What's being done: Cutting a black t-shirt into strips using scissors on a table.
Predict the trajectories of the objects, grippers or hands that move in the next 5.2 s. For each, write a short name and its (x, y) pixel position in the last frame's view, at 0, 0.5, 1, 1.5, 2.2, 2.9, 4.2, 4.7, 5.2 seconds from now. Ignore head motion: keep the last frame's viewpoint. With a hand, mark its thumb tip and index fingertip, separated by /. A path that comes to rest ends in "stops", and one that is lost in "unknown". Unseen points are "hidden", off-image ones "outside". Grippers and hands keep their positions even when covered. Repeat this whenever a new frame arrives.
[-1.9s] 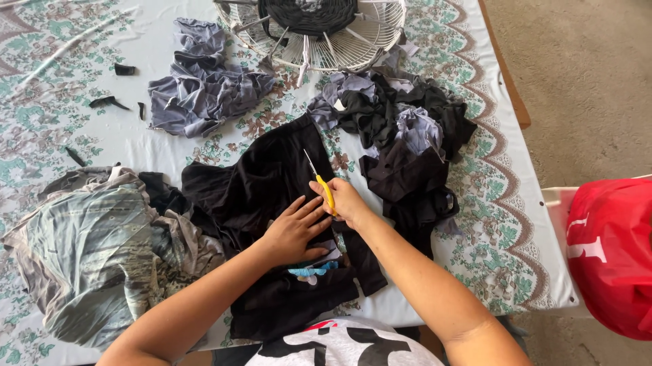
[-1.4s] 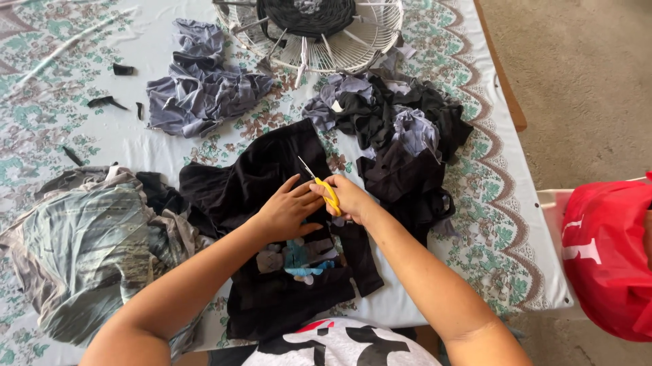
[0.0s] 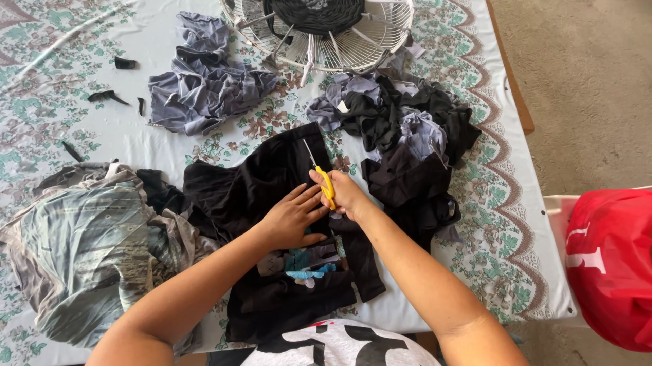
yellow-handled scissors: (321, 174) (320, 174) (325, 173) (324, 173) (319, 167) (315, 157) (313, 133) (399, 199) (419, 196)
black fabric strip: (359, 252) (359, 252) (359, 252) (359, 252) (359, 252) (359, 252) (359, 252) (353, 236) (377, 199)
left hand: (324, 238)/(330, 204) (325, 243)/(332, 212) (320, 213)/(325, 183) (323, 219)/(326, 184) (322, 226)/(327, 192) (322, 226)/(327, 193) (323, 226)/(327, 194) (357, 240)/(369, 215) (389, 203)/(389, 190)
right hand: (313, 169)/(319, 182) (311, 172)/(321, 181) (317, 173)/(326, 179) (314, 172)/(323, 176) (309, 168)/(320, 173) (308, 154)/(313, 168) (310, 134)/(308, 146) (374, 228)/(387, 196) (382, 211)/(396, 187)

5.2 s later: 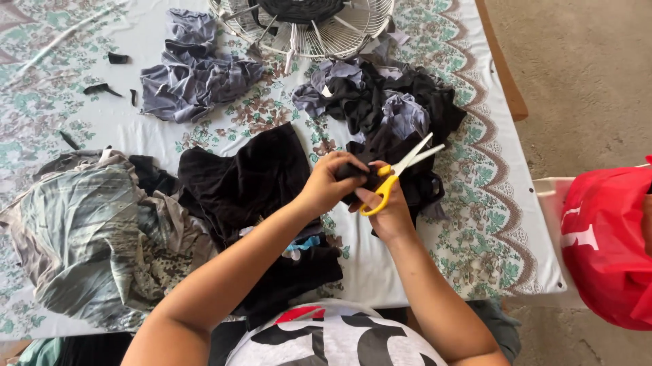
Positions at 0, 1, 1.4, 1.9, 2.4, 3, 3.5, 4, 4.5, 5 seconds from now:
yellow-handled scissors: (393, 174) (358, 183) (326, 179) (311, 195) (327, 180) (310, 191) (292, 228) (322, 191) (336, 190) (347, 176)
black t-shirt with blue print: (263, 216) (271, 176) (261, 173) (257, 179) (257, 179) (251, 178) (255, 177) (250, 189) (263, 174) (253, 159)
black fabric strip: (351, 177) (438, 146) stops
left hand: (364, 181)/(364, 168) (288, 136)/(281, 113) (296, 224)/(288, 183) (245, 228)/(227, 199) (284, 292)/(276, 263) (258, 246)/(256, 241) (235, 263)/(244, 245) (255, 220)/(257, 211) (292, 156)/(281, 134) (306, 177)/(297, 165)
right hand: (359, 189)/(372, 166) (356, 209)/(361, 188) (325, 197)/(328, 182) (322, 212)/(319, 190) (332, 200)/(331, 179) (309, 213)/(313, 194) (308, 243)/(297, 219) (327, 209)/(320, 185) (333, 207)/(336, 191) (339, 194)/(346, 180)

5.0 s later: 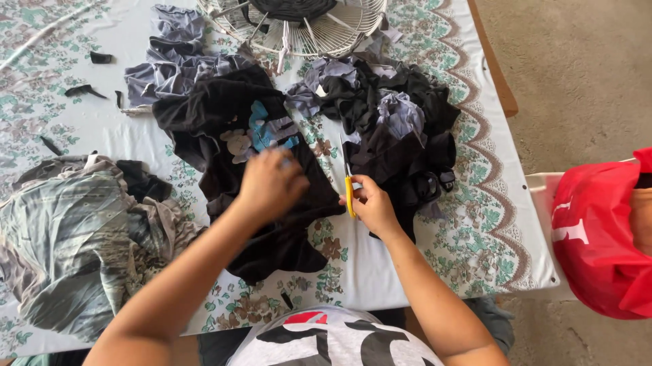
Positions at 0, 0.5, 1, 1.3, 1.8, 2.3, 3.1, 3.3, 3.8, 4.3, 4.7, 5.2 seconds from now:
yellow-handled scissors: (348, 180) (321, 173) (347, 194) (346, 208) (347, 205) (353, 219) (350, 234) (345, 234) (352, 238) (354, 237) (347, 239) (347, 239)
black t-shirt with blue print: (253, 165) (254, 168) (250, 164) (241, 156) (246, 161) (252, 163) (248, 162) (249, 164) stops
left hand: (307, 182)/(298, 170) (295, 265)/(302, 259) (309, 208)/(311, 182) (292, 191)/(289, 160) (308, 252)/(293, 243) (310, 207)/(308, 192) (331, 195)/(337, 192) (335, 195)/(338, 192) (332, 193)/(329, 186) (319, 217)/(325, 205) (321, 219)/(334, 201) (323, 223)/(338, 200)
right hand: (341, 199)/(348, 184) (315, 189)/(321, 179) (351, 208)/(350, 194) (355, 221)/(349, 210) (353, 220)/(348, 211) (359, 235)/(354, 225) (353, 249)/(354, 244) (347, 247)/(347, 242) (354, 253)/(354, 248) (356, 244)/(352, 248) (347, 251)/(347, 246) (344, 254)/(346, 249)

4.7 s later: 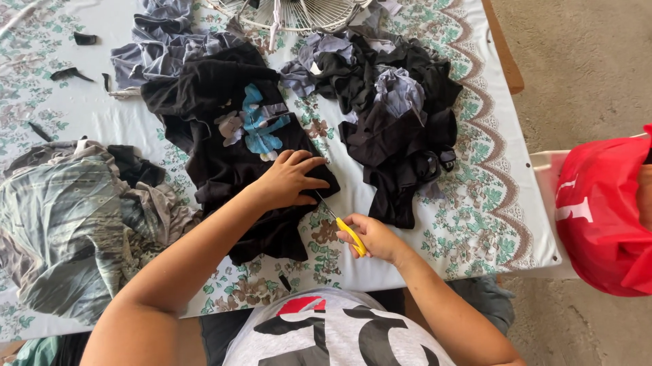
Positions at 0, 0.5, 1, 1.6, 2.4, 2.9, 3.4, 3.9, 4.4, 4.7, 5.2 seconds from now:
yellow-handled scissors: (340, 223) (340, 223) (335, 218) (333, 213) (331, 217) (336, 214) (337, 211) (342, 217) (337, 215) (335, 211) (333, 209)
left hand: (313, 203)/(326, 184) (316, 207)/(330, 183) (315, 209)/(331, 184) (314, 210)/(331, 185) (323, 174)/(341, 163) (336, 185)/(338, 182) (339, 181)/(341, 179) (315, 194)/(325, 180) (314, 204)/(332, 182) stops
right hand: (340, 235)/(340, 230) (337, 238)/(339, 233) (331, 230)/(334, 231) (327, 224)/(332, 221) (323, 236)/(336, 229) (326, 224)/(333, 226) (327, 225)/(336, 223) (334, 230)/(339, 227) (329, 227)/(337, 226) (328, 223)/(335, 222) (323, 223)/(333, 219)

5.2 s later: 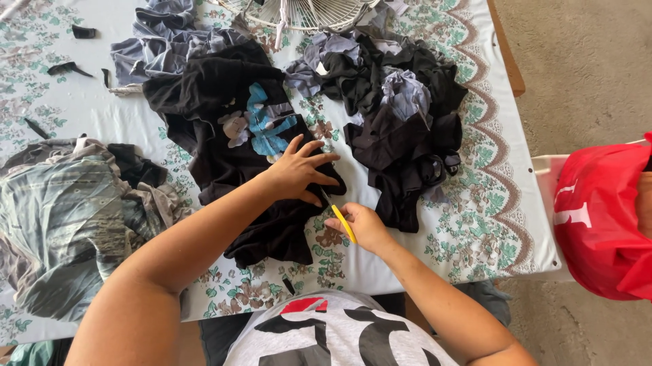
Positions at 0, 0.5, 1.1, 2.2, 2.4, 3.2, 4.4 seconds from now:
yellow-handled scissors: (336, 209) (334, 206) (333, 201) (338, 191) (338, 191) (333, 208) (328, 202)
left hand: (316, 207)/(335, 182) (315, 206)/(335, 181) (317, 204)/(340, 167) (334, 247)/(342, 215) (339, 236)/(340, 201) (330, 258)/(337, 217) (326, 269)/(337, 226)
right hand: (326, 223)/(335, 219) (324, 220)/(335, 217) (318, 214)/(331, 216) (335, 201)/(343, 205) (335, 205)/(345, 205) (325, 223)/(333, 215) (319, 212)/(335, 204)

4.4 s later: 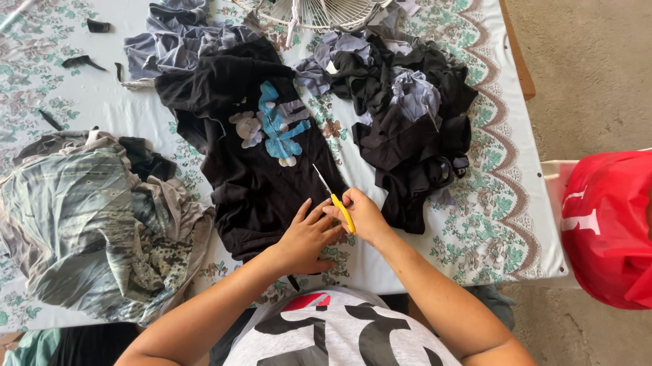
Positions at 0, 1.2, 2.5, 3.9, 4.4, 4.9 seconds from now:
yellow-handled scissors: (335, 199) (334, 196) (324, 180) (327, 185) (326, 182) (326, 178)
black t-shirt with blue print: (261, 154) (260, 153) (260, 156) (265, 162) (263, 162) (268, 166)
left hand: (332, 265)/(344, 223) (327, 235)/(329, 203) (327, 238)/(332, 202) (321, 221)/(325, 192) (319, 223)/(322, 195) (324, 228)/(329, 197)
right hand: (326, 209)/(342, 202) (326, 205)/(341, 199) (313, 185)/(328, 184) (317, 195)/(332, 188) (316, 192)/(330, 189) (318, 187)/(329, 182)

